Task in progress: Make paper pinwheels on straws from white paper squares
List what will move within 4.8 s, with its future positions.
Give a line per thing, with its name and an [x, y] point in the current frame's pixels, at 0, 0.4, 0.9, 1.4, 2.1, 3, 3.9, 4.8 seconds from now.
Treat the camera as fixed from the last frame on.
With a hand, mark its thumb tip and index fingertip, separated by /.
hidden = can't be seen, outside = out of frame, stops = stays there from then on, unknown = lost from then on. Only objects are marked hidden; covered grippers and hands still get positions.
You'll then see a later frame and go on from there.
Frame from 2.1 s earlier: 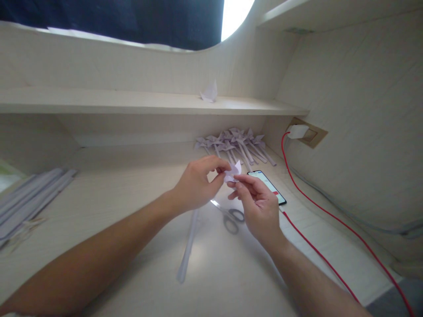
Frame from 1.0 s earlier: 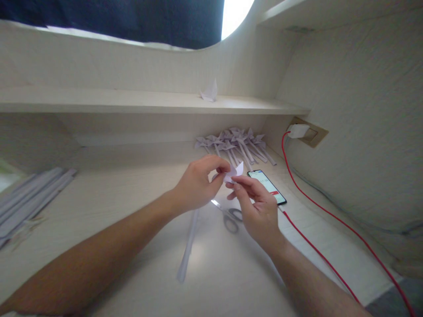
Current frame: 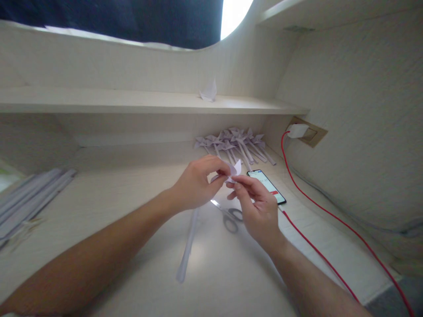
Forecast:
white paper pinwheel head: [234, 172] [234, 174] [233, 174] [233, 175] [228, 179] [223, 187] [229, 186] [228, 137]
left hand: [223, 175]/[230, 178] [221, 176]/[228, 180] [223, 178]/[230, 183] [223, 178]/[229, 184] [223, 183]/[220, 185] [220, 186]/[222, 190] [228, 172]/[237, 174] [215, 156]/[213, 144]
right hand: [237, 184]/[232, 179] [237, 185]/[231, 181] [237, 185]/[231, 182] [237, 185]/[231, 184] [237, 187]/[230, 187] [235, 192]/[227, 190] [243, 183]/[242, 181] [249, 146]/[248, 150]

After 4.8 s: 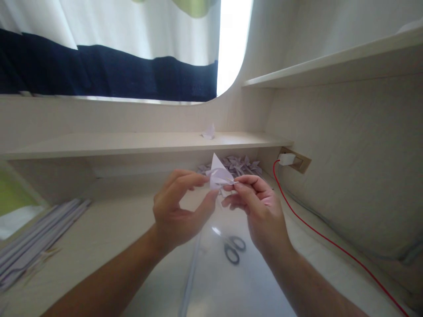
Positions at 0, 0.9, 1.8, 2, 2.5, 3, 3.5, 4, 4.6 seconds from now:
white paper pinwheel head: [220, 176] [216, 177] [216, 184] [217, 182] [217, 179] [219, 183] [227, 185] [228, 182] [224, 181]
left hand: [211, 191]/[209, 184] [204, 183]/[211, 183] [209, 193]/[212, 197] [208, 195]/[215, 193] [209, 198]/[215, 198] [205, 190]/[208, 190] [216, 192]/[214, 186] [223, 201]/[224, 186] [221, 193]/[219, 182]
right hand: [236, 182]/[237, 184] [223, 190]/[221, 190] [221, 200]/[215, 199] [217, 200]/[214, 197] [218, 200]/[217, 196] [227, 188]/[230, 185] [232, 184]/[235, 182] [229, 185]/[239, 186] [231, 189]/[229, 188]

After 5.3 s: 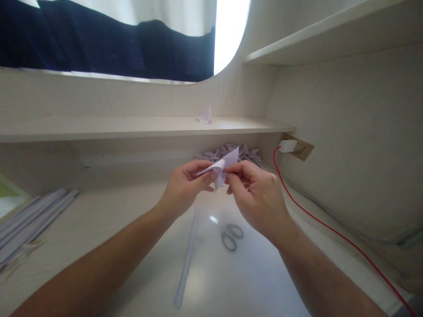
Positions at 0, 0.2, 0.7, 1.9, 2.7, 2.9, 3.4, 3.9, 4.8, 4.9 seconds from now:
left hand: [221, 175]/[218, 168] [221, 177]/[220, 165] [219, 172]/[221, 166] [221, 177]/[221, 170] [218, 173]/[218, 172] [217, 174]/[218, 173] [218, 175]/[218, 173] [217, 173]/[217, 176] [217, 174]/[219, 174] [217, 174]/[220, 174]
right hand: [232, 177]/[222, 176] [231, 177]/[223, 176] [231, 176]/[224, 176] [232, 172]/[228, 173] [230, 174]/[227, 175] [230, 175]/[227, 177] [230, 174]/[226, 176] [227, 177]/[223, 180] [224, 175]/[225, 167] [224, 177]/[225, 167]

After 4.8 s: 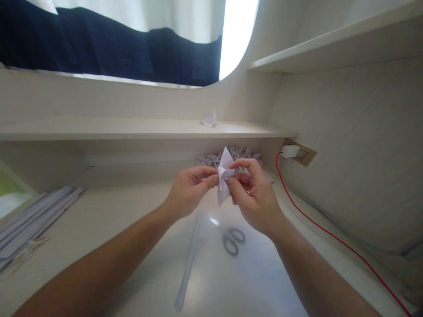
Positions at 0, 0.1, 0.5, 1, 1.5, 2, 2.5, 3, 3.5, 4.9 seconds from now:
white paper pinwheel head: [225, 174] [225, 175] [224, 177] [232, 189] [235, 198] [236, 199] [236, 203] [234, 205] [225, 219] [221, 232]
left hand: [221, 177]/[223, 177] [222, 178]/[225, 177] [220, 181]/[224, 181] [225, 186]/[227, 191] [230, 194]/[231, 199] [231, 201]/[234, 204] [231, 204]/[235, 206] [231, 204]/[233, 209] [217, 219]/[220, 223] [212, 239]/[215, 232]
right hand: [229, 179]/[230, 171] [229, 180]/[230, 170] [230, 180]/[228, 169] [235, 190]/[234, 194] [240, 200]/[238, 204] [241, 202]/[240, 207] [240, 205]/[237, 211] [240, 205]/[236, 214] [227, 222]/[226, 230] [225, 231]/[227, 241]

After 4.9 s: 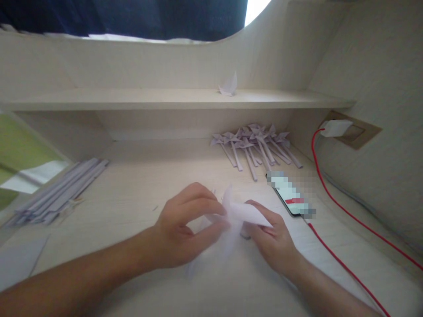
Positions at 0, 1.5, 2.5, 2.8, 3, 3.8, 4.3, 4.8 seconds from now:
white paper pinwheel head: [235, 217] [239, 207] [236, 211] [234, 213] [235, 213] [235, 204] [240, 181] [246, 125]
left hand: [224, 224]/[228, 217] [232, 213]/[236, 206] [234, 214]/[232, 212] [232, 212]/[231, 210] [231, 210]/[231, 210] [227, 202]/[228, 196] [228, 165]/[234, 174] [231, 111]/[238, 127]
right hand: [239, 216]/[241, 227] [249, 215]/[251, 228] [246, 220]/[249, 231] [245, 219]/[249, 231] [246, 218]/[250, 232] [247, 215]/[246, 223] [255, 199]/[255, 206] [264, 149]/[261, 160]

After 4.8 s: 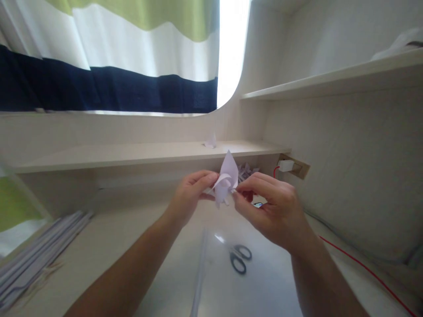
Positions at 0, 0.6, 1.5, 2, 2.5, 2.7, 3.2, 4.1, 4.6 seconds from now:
white paper pinwheel head: [226, 180] [236, 192] [242, 193] stops
left hand: [217, 173]/[222, 179] [229, 189]/[235, 187] [232, 191]/[238, 188] [230, 192]/[233, 196] [233, 194]/[237, 193] stops
right hand: [237, 194]/[237, 201] [250, 207]/[252, 213] [256, 206]/[262, 215] [252, 206]/[259, 216] [251, 204]/[259, 215] [251, 204]/[258, 216] [252, 201]/[259, 218] [250, 200]/[261, 218] [251, 200]/[262, 220]

